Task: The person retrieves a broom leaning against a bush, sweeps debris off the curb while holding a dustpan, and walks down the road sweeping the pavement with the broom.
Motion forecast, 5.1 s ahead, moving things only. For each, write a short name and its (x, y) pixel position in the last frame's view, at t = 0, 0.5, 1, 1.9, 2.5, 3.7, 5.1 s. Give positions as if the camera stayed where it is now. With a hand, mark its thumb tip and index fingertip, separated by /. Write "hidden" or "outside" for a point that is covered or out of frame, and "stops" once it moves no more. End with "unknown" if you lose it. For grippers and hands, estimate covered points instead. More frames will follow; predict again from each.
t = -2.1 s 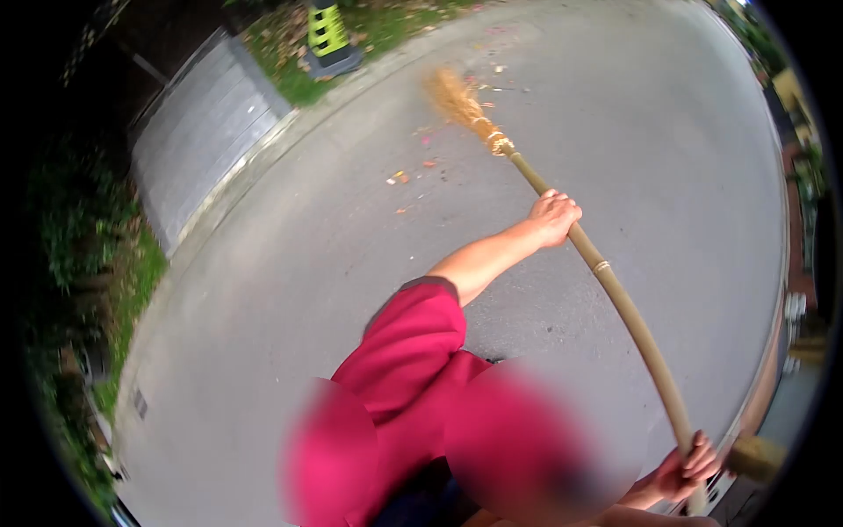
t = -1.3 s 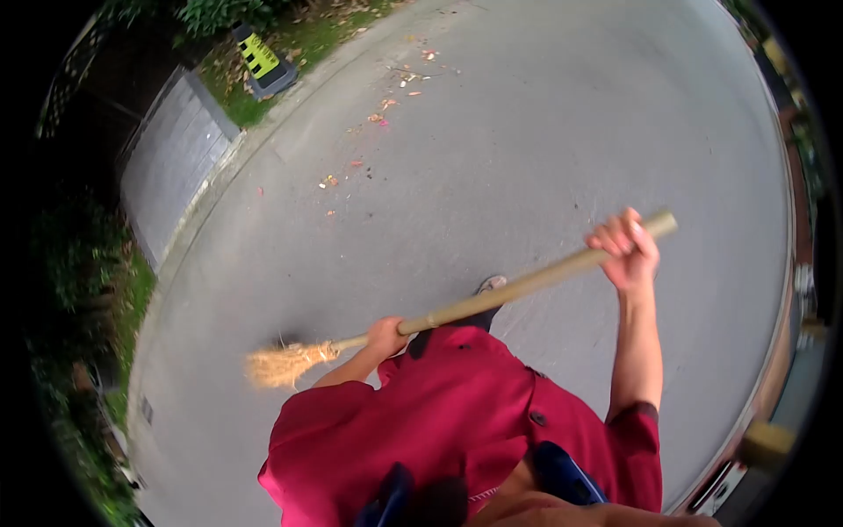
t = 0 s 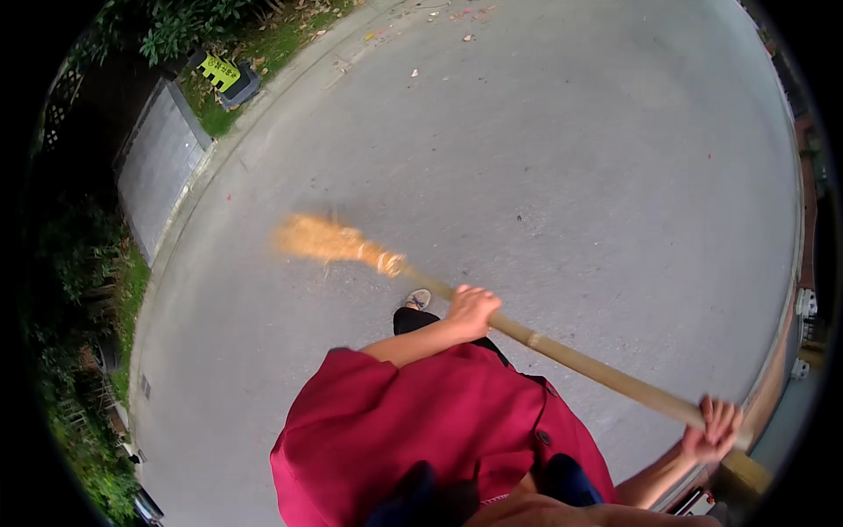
straw broom with bamboo handle: (507, 325) (527, 238) (248, 210) outside outside (239, 138) (468, 175)
left hand: (488, 317)/(491, 313) (514, 223)/(517, 220) (251, 237)/(249, 232) outside outside (241, 146)/(241, 148) (471, 192)/(475, 193)
right hand: (736, 430)/(728, 432) (721, 459)/(716, 450) (287, 137)/(297, 136) outside outside (66, 145)/(75, 140) unknown

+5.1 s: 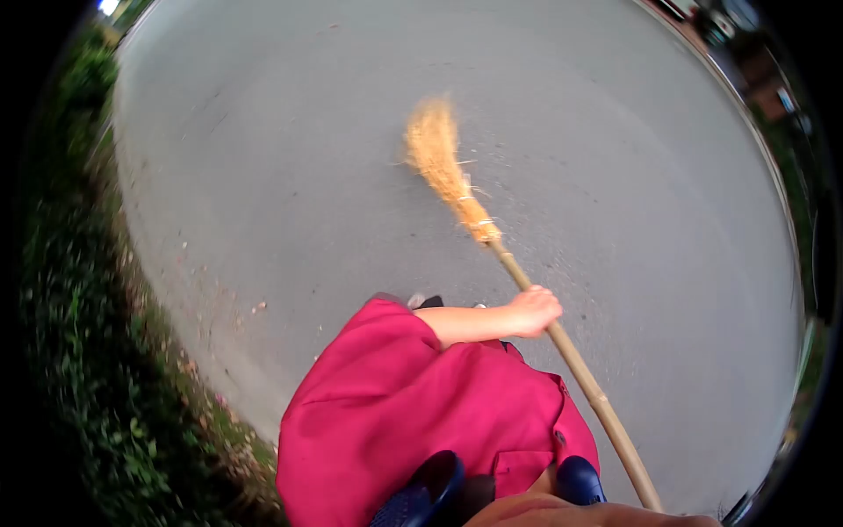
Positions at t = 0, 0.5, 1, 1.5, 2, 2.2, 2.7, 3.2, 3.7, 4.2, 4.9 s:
straw broom with bamboo handle: (547, 319) (316, 165) (356, 55) (323, 11) outside (247, 29) (190, 63) (190, 102) (152, 93) (180, 70) (173, 68)
left hand: (535, 308)/(538, 306) (313, 189)/(314, 183) (371, 79)/(373, 74) (324, 32)/(326, 29) (319, 1)/outside (255, 50)/(256, 48) (199, 89)/(197, 88) (231, 140)/(228, 141) (160, 112)/(159, 111) (197, 92)/(195, 93) (172, 75)/(170, 75)
right hand: outside (574, 101)/(578, 125) outside outside outside outside outside (161, 47)/(165, 46) (173, 3)/(180, 0) outside outside

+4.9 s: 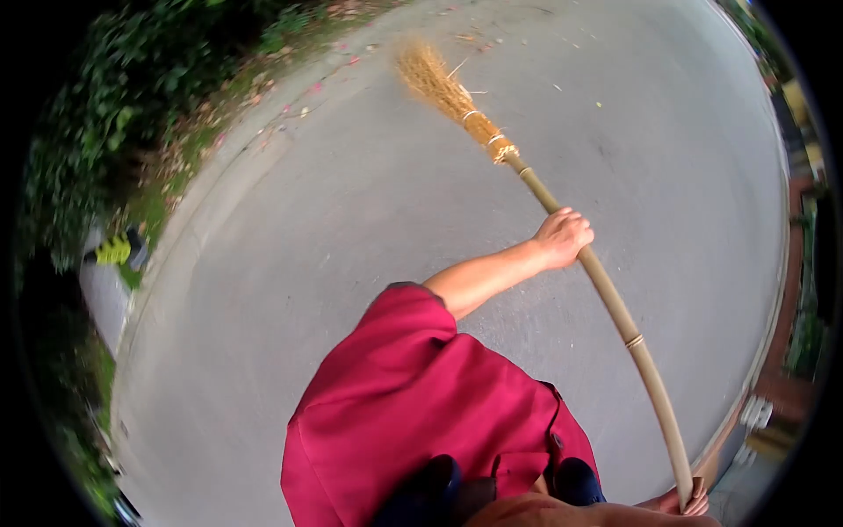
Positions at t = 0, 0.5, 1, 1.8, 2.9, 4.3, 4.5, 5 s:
straw broom with bamboo handle: (590, 262) (343, 346) (295, 210) (484, 105) (513, 27) (596, 11) (619, 39) (653, 48)
left hand: (576, 249)/(575, 247) (317, 345)/(311, 340) (293, 238)/(292, 232) (479, 116)/(479, 112) (506, 47)/(509, 44) (585, 21)/(587, 20) (596, 46)/(597, 44) (615, 68)/(614, 66)
right hand: (702, 506)/(686, 515) (564, 322)/(559, 318) (415, 129)/(431, 135) (731, 278)/(721, 293) (678, 101)/(684, 132) (728, 73)/(727, 80) (751, 103)/(748, 113) (732, 60)/(731, 66)

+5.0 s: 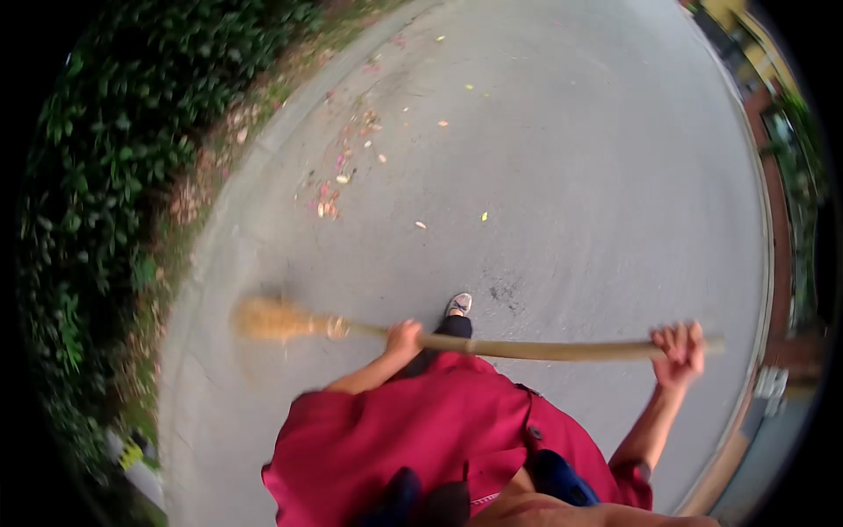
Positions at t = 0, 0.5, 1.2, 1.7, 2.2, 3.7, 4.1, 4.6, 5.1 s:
straw broom with bamboo handle: (461, 345) (589, 142) (593, 322) (670, 195) (635, 218) (640, 127) (654, 126) (671, 67) (698, 144)
left hand: (420, 339)/(418, 336) (551, 137)/(554, 136) (527, 359)/(526, 355) (634, 187)/(637, 185) (578, 228)/(581, 224) (584, 150)/(584, 145) (595, 163)/(595, 161) (650, 68)/(651, 69) (682, 167)/(680, 165)
right hand: (702, 346)/(693, 350) (756, 275)/(750, 278) (712, 211)/(705, 216) (789, 277)/(785, 281) (756, 215)/(748, 218) (729, 131)/(726, 135) (722, 101)/(721, 105) (757, 108)/(754, 112) (727, 85)/(725, 90)

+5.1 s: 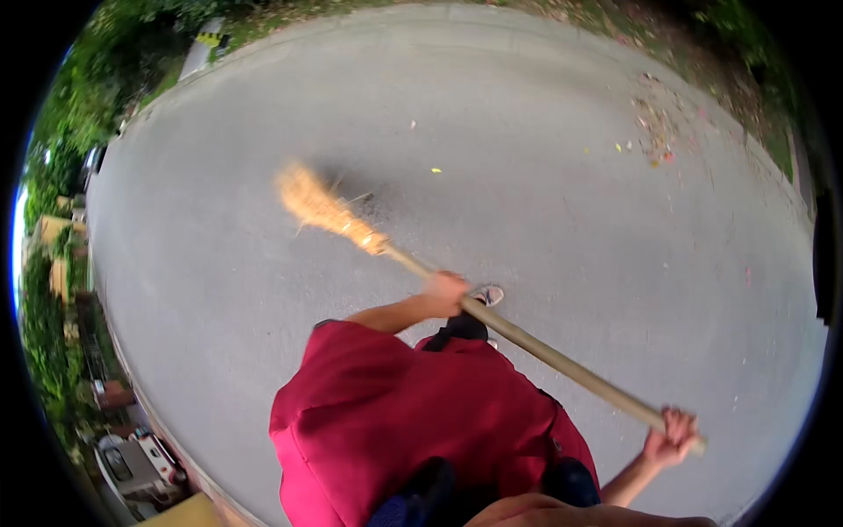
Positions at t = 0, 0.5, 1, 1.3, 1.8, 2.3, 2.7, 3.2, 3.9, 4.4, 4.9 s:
straw broom with bamboo handle: (485, 314) (601, 397) (603, 415) (585, 426) (520, 511) outside (501, 498) (438, 520) outside outside outside
left hand: (458, 304)/(459, 298) (595, 394)/(602, 393) (578, 348)/(582, 344) (554, 314)/(556, 314) (569, 452)/(573, 459) (438, 504)/(432, 510) (572, 425)/(572, 424) (529, 472)/(533, 469) outside outside outside

